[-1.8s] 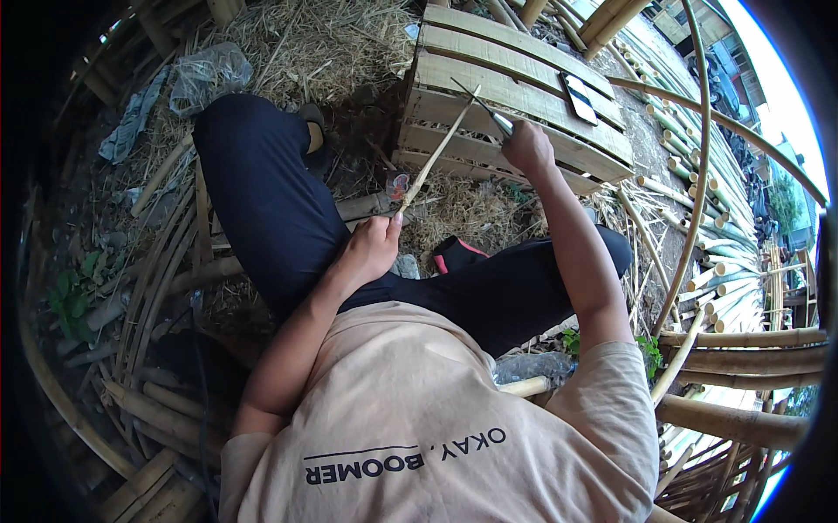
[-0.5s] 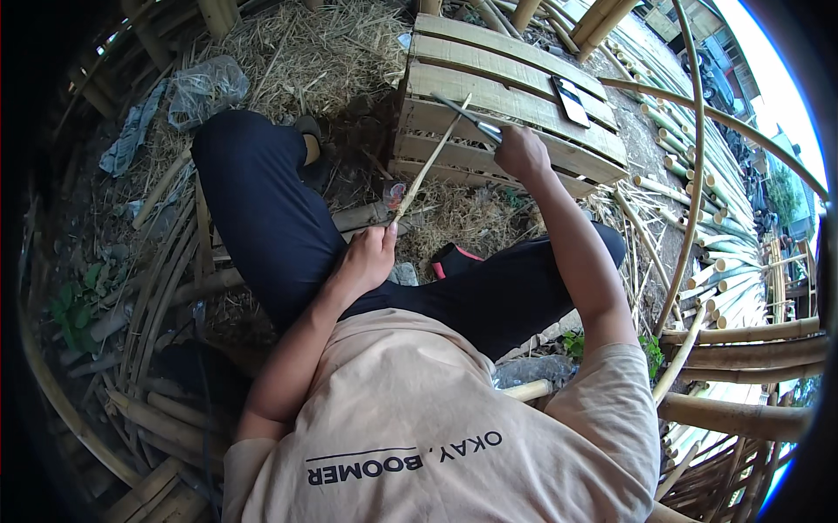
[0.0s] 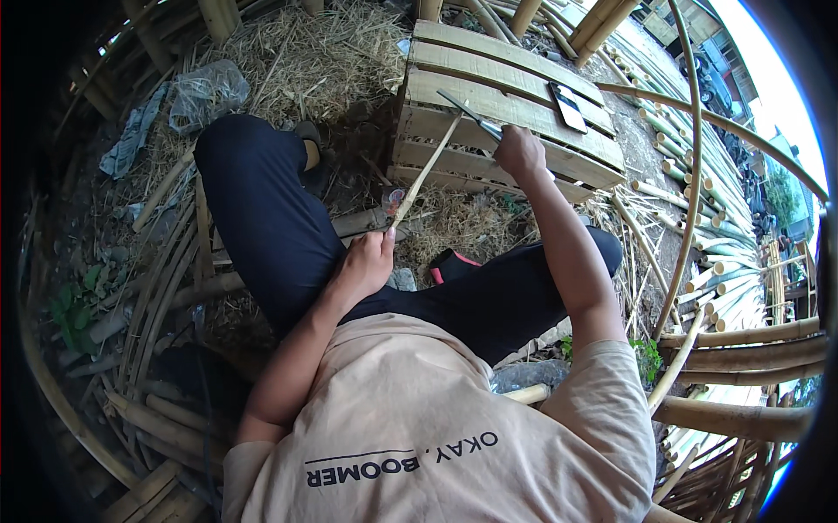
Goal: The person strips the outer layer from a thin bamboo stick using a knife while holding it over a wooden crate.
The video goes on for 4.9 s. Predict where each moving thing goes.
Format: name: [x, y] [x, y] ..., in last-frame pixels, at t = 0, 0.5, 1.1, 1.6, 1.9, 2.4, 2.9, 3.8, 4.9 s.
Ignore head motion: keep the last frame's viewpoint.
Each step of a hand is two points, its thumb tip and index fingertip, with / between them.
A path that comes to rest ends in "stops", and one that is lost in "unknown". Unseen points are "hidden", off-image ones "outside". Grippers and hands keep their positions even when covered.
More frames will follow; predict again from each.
thin bamboo stick: [428, 166] [428, 167] [414, 152] [417, 157] [425, 168] [438, 170] [439, 174] [429, 150] [439, 143]
metal knife: [479, 122] [487, 123] [440, 169] [448, 148] [434, 168] [446, 169] [442, 173] [435, 155] [453, 139]
left hand: [393, 230]/[383, 252] [392, 230]/[383, 250] [385, 225]/[374, 237] [387, 235]/[379, 250] [388, 253]/[380, 262] [398, 248]/[387, 242] [402, 253]/[392, 253] [382, 235]/[376, 220] [394, 204]/[388, 208]
right hand: [503, 148]/[502, 143] [505, 150]/[508, 144] [460, 186]/[471, 182] [462, 166]/[466, 164] [468, 189]/[478, 182] [468, 191]/[480, 180] [463, 197]/[472, 187] [450, 180]/[459, 169] [462, 169]/[481, 167]

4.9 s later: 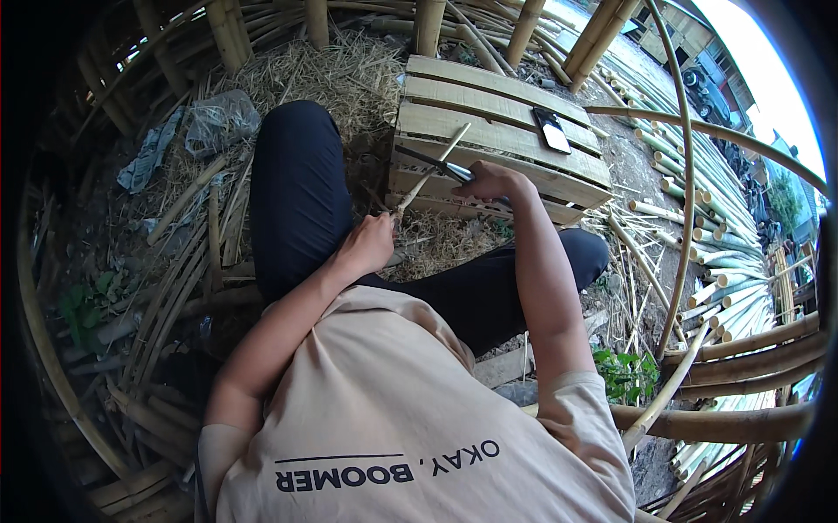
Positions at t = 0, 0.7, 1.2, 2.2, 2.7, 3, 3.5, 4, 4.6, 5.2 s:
metal knife: [445, 167] [448, 164] [452, 174] [446, 165] [468, 172] [470, 171] [456, 170] [467, 159] [466, 152] [456, 156]
left hand: [390, 227]/[385, 231] [381, 246]/[377, 234] [382, 248]/[379, 244] [384, 239]/[375, 245] [400, 236]/[393, 245] [392, 239]/[388, 244] [393, 230]/[383, 241] [391, 229]/[381, 239] stops
right hand: [454, 195]/[473, 193] [462, 186]/[468, 186] [474, 193]/[476, 193] [467, 180]/[469, 178] [478, 193]/[482, 191] [484, 193]/[486, 192] [477, 189]/[477, 185] [487, 178]/[486, 178] [488, 173]/[485, 170] [481, 176]/[482, 170]

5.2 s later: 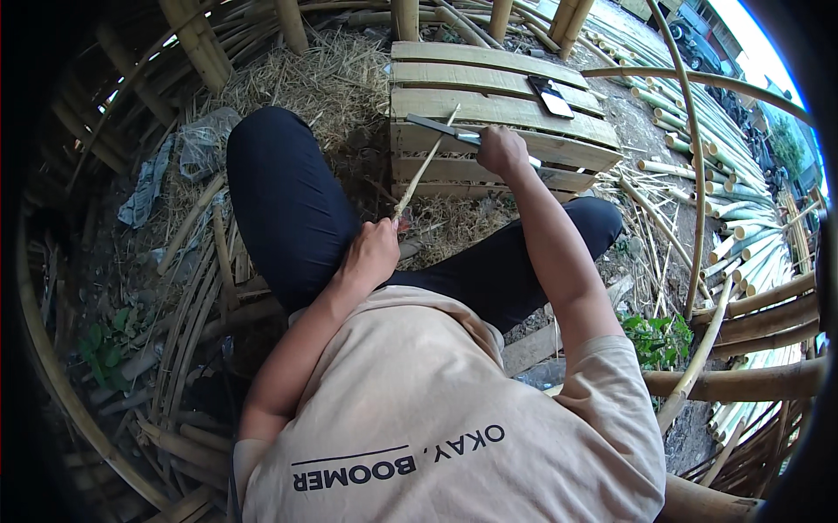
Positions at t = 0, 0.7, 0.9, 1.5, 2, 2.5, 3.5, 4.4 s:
thin bamboo stick: [427, 162] [427, 165] [424, 166] [428, 164] [424, 142] [423, 146] stops
metal knife: [457, 135] [465, 130] [469, 123] [478, 128] [423, 157] [430, 162] [449, 145] [448, 156]
left hand: [396, 223]/[388, 234] [395, 226]/[386, 237] [394, 226]/[386, 237] [395, 228]/[388, 237] [390, 204]/[384, 201] [395, 204]/[388, 214] [389, 211]/[382, 218] [394, 213]/[386, 220]
right hand: [486, 152]/[486, 145] [494, 154]/[492, 147] [495, 153]/[495, 145] [498, 154]/[500, 148] [444, 182]/[453, 173] [452, 177]/[454, 174] [467, 169]/[471, 167] [476, 174]/[478, 169]

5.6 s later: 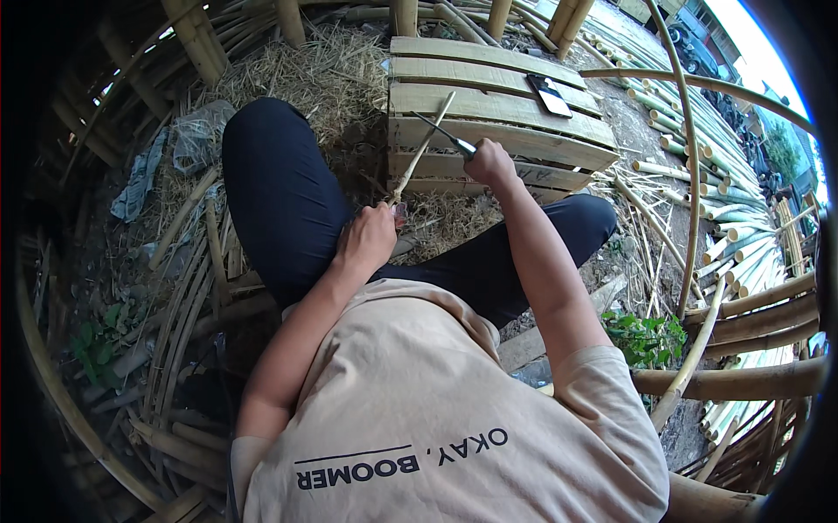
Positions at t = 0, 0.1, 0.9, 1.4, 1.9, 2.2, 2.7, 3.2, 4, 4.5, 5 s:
metal knife: [457, 141] [458, 136] [450, 139] [438, 155] [468, 133] [448, 141] [455, 132] [438, 151] [447, 144] [478, 128] [448, 146]
right hand: [471, 162]/[473, 157] [476, 157]/[478, 154] [470, 157]/[472, 156] [462, 167]/[462, 164] [486, 151]/[488, 149] [459, 157]/[464, 154] [473, 155]/[475, 152] [456, 164]/[458, 161] [453, 162]/[460, 161] [489, 149]/[494, 149] [467, 160]/[468, 156]

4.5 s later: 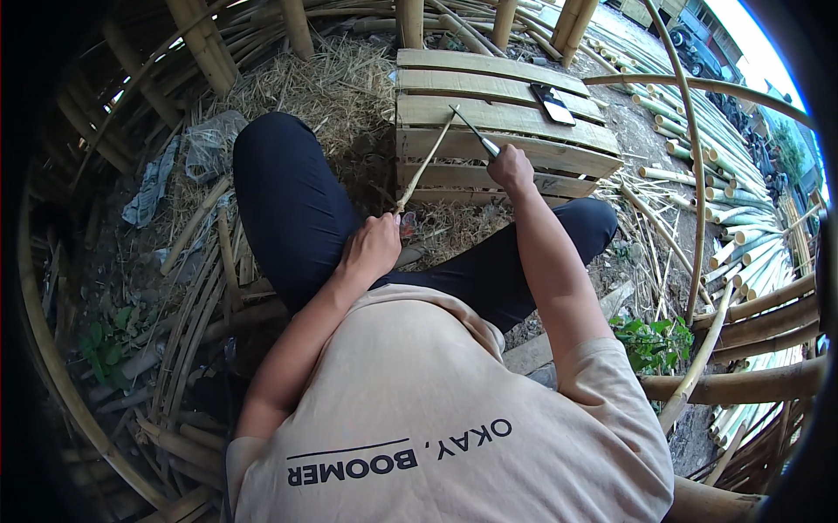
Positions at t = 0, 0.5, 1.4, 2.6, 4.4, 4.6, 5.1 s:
metal knife: [482, 139] [453, 158] [454, 150] [480, 137] [468, 147] [468, 145] [451, 164]
right hand: [493, 160]/[498, 159] [472, 170]/[473, 167] [472, 166]/[472, 162] [490, 160]/[497, 159] [489, 166]/[489, 165] [489, 163]/[490, 163] [472, 176]/[471, 172]

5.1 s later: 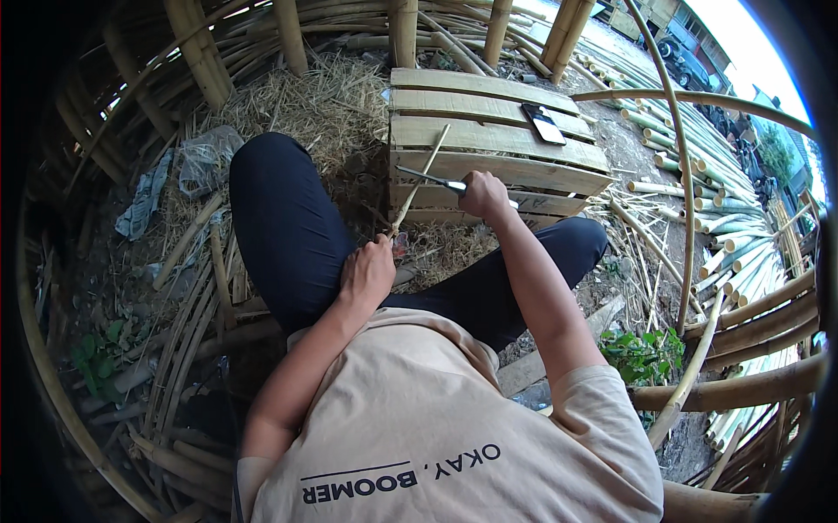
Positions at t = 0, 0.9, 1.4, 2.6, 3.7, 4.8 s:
metal knife: [446, 184] [470, 163] [446, 185] [466, 164] [459, 168] [464, 159]
right hand: [468, 197]/[467, 193] [489, 182]/[492, 179] [471, 199]/[473, 196] [480, 187]/[485, 185] [479, 188]/[481, 185] [486, 180]/[487, 178]

